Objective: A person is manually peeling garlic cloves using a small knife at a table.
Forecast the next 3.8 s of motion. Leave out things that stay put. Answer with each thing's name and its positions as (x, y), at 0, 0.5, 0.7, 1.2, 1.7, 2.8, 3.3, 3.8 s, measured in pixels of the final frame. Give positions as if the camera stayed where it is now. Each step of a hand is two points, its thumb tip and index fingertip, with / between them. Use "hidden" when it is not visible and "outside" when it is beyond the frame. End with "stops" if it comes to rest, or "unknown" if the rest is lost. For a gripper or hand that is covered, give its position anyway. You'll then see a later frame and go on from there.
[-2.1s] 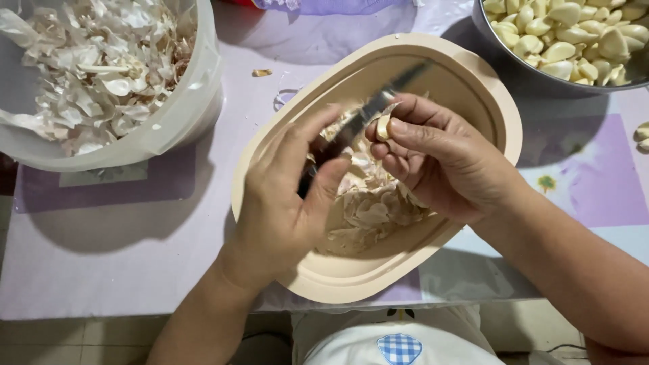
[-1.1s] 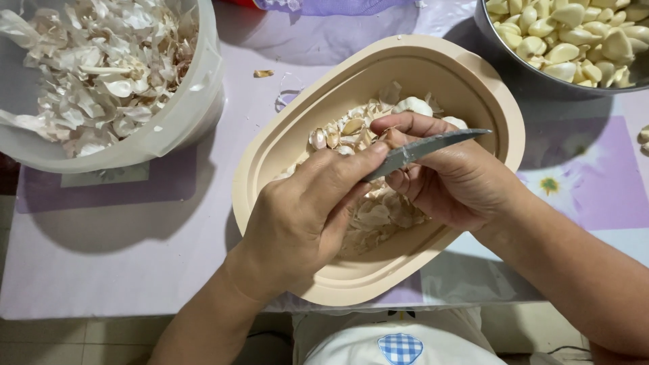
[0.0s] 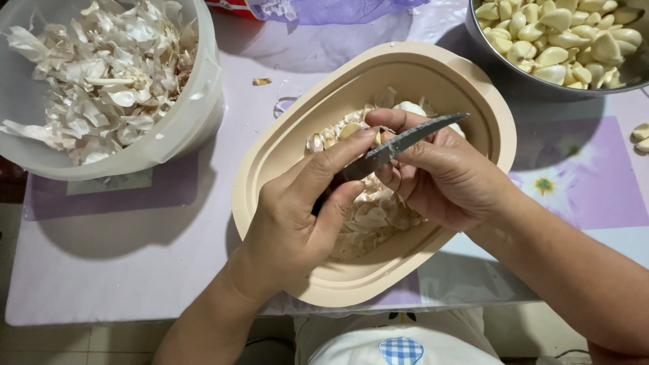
left hand: (354, 185)/(367, 136) (352, 183)/(367, 142) (354, 188)/(367, 141) (353, 189)/(370, 146) (352, 189)/(370, 141) (349, 188)/(364, 148) (354, 194)/(375, 154) (348, 194)/(368, 156)
right hand: (390, 146)/(374, 118) (391, 153)/(374, 122) (391, 156)/(373, 123) (389, 161)/(364, 126) (388, 157)/(369, 108) (391, 161)/(387, 103) (389, 168)/(385, 129) (392, 156)/(382, 119)

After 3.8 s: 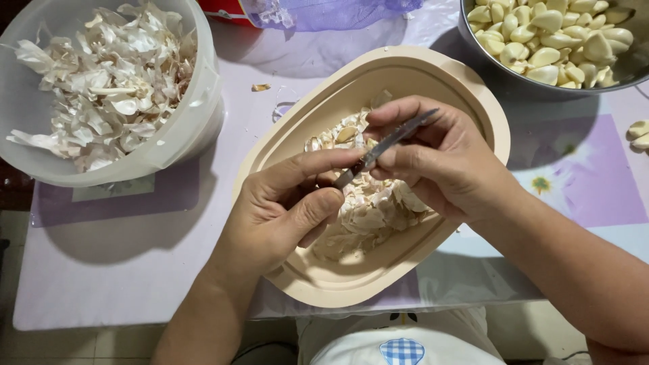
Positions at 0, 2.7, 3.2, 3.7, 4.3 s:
small knife: (371, 156) (327, 142) (322, 146) (317, 140) (302, 136)
handful of garlic skins: (373, 209) (373, 209) (373, 209) (373, 209) (361, 215)
left hand: (340, 196)/(359, 158) (318, 173)/(309, 114) (313, 175)/(303, 119) (310, 169)/(295, 110) (300, 163)/(279, 105)

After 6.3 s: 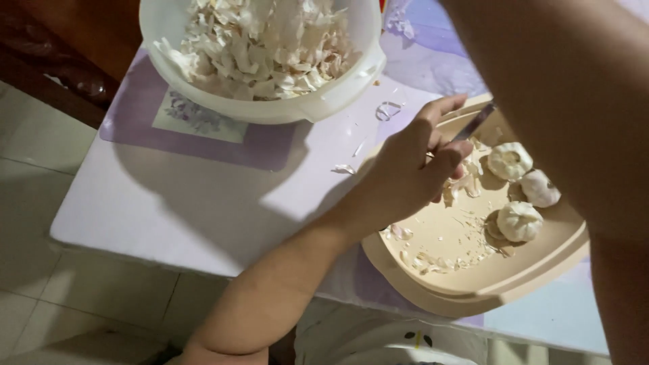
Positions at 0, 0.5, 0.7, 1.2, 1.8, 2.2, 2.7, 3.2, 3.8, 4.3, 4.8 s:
small knife: (467, 132) (408, 184) (458, 115) (516, 126) (563, 171) (562, 169) (559, 167) (565, 170) (501, 103) (534, 136) (534, 139)
garlic clove: hidden hidden hidden (494, 152) (517, 155) (519, 153) (526, 151) (520, 153) (526, 170) (544, 163) (543, 150)
left hand: (469, 144)/(464, 96) (458, 130)/(446, 123) (466, 127)/(458, 80) (498, 160)/(508, 115) (526, 187)/(556, 146) (519, 186)/(554, 152) (532, 187)/(545, 145) (519, 188)/(556, 155) (487, 140)/(491, 98) (512, 165)/(521, 124) (517, 168)/(524, 132)

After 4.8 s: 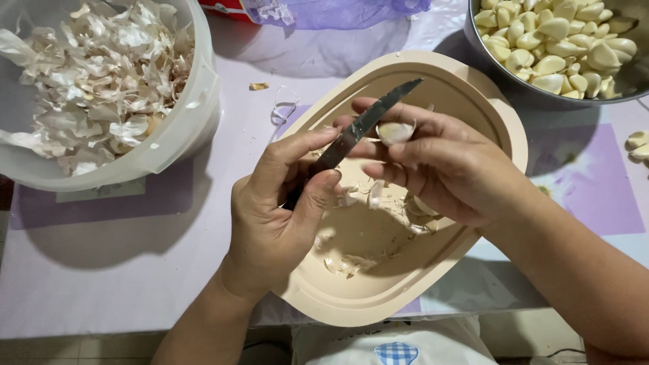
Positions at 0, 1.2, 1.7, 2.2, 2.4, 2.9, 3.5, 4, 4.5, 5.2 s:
small knife: (345, 142) (379, 162) (385, 166) (388, 165) (373, 159) (369, 154) (289, 101) (365, 154) (381, 162) (376, 157)
garlic clove: (394, 133) (377, 143) (383, 146) (380, 148) (375, 146) (378, 166) (379, 172) (391, 148) (390, 144) (387, 158)
left hand: (336, 178)/(332, 137) (353, 195)/(352, 139) (358, 195)/(361, 146) (358, 195)/(361, 155) (348, 192)/(360, 155) (345, 191)/(352, 150) (291, 160)/(283, 117) (350, 196)/(357, 148) (354, 199)/(364, 156) (347, 199)/(361, 156)
right hand: (392, 153)/(359, 103) (395, 155)/(376, 121) (397, 162)/(368, 125) (396, 158)/(360, 132) (386, 161)/(357, 131) (382, 177)/(360, 122) (392, 183)/(375, 155) (399, 151)/(385, 136) (406, 153)/(382, 124) (385, 179)/(376, 129)

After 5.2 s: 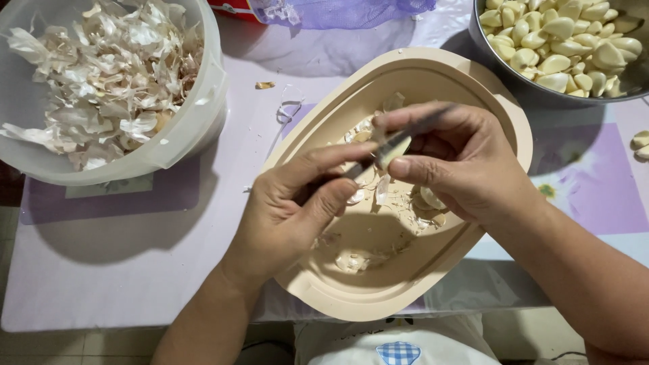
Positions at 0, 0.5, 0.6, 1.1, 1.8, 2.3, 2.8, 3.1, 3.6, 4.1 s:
small knife: (383, 150) (309, 104) (335, 113) (392, 165) (391, 153) (313, 107) (361, 135) (362, 132) (370, 142) (374, 137)
garlic clove: (393, 152) (396, 147) (395, 146) (397, 143) (395, 147) (404, 133) (415, 118) hidden hidden hidden
left hand: (354, 192)/(368, 150) (302, 153)/(299, 107) (324, 166)/(324, 117) (369, 205)/(369, 144) (367, 190)/(378, 142) (310, 161)/(304, 104) (343, 180)/(346, 125) (346, 181)/(351, 128) (355, 183)/(359, 131) (355, 182)/(354, 143)
right hand: (391, 173)/(382, 124) (398, 170)/(391, 122) (394, 172)/(391, 127) (392, 160)/(394, 128) (385, 175)/(390, 134) (405, 158)/(409, 119) (425, 134)/(415, 93) outside (388, 174)/(381, 167) (383, 174)/(378, 168)

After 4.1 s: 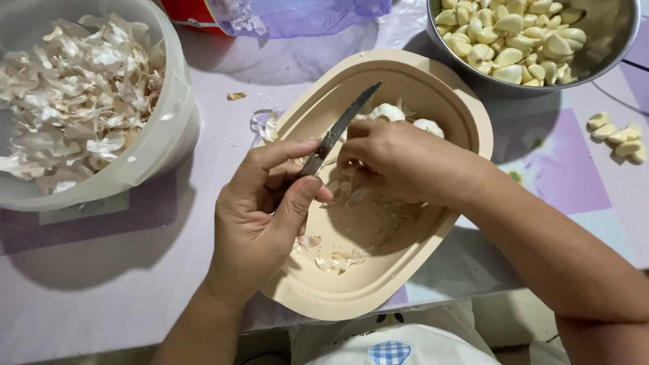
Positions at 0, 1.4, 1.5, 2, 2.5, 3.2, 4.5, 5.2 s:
small knife: (331, 140) (356, 167) (356, 167) (349, 163) (353, 163) (312, 134) (347, 159) (348, 158)
garlic clove: hidden (346, 154) (345, 155) (344, 154) (349, 155) (359, 138) (349, 136) (351, 133)
left hand: (316, 185)/(313, 147) (335, 198)/(339, 159) (335, 197)/(337, 161) (326, 197)/(336, 162) (326, 198)/(341, 165) (304, 174)/(298, 123) (325, 197)/(338, 151) (331, 194)/(336, 147)
right hand: (353, 175)/(348, 170) (351, 162)/(353, 150) (349, 161)/(350, 150) (343, 163)/(354, 154) (359, 172)/(349, 148) (370, 156)/(351, 115) (364, 157)/(342, 120) (367, 155)/(345, 113)

